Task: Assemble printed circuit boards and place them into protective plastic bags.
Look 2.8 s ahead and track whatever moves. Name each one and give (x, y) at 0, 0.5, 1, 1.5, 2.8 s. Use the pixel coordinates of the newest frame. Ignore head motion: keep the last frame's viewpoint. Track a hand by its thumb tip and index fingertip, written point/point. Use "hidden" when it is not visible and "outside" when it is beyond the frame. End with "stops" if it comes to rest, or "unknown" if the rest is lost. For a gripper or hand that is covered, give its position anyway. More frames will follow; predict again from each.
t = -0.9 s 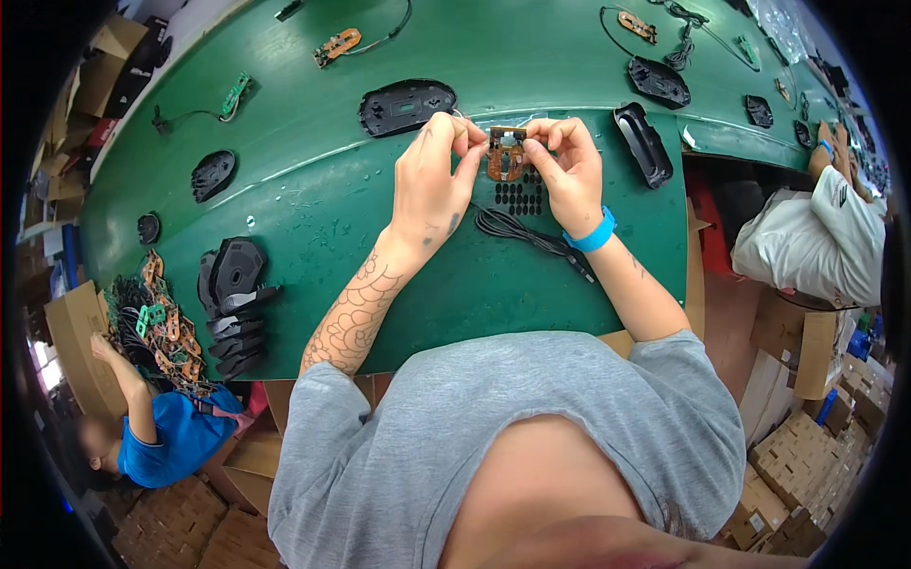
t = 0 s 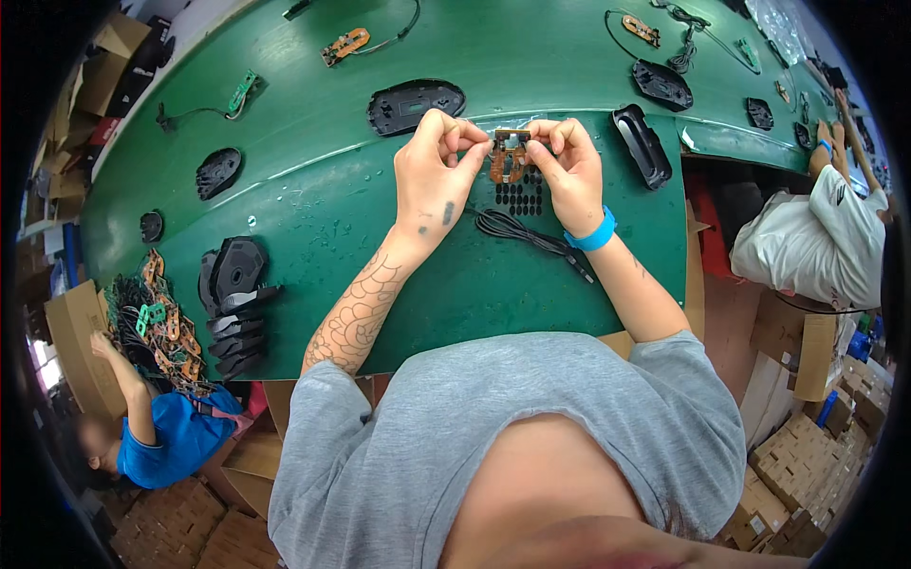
brown circuit board with black cable: (510, 156) (477, 157) hidden hidden (154, 195)
left hand: (475, 152)/(461, 146) (419, 158)/(384, 130) unknown
right hand: (530, 151)/(553, 152) (544, 155)/(549, 136) (524, 164)/(519, 156) (520, 164)/(514, 155) (522, 169)/(521, 122)

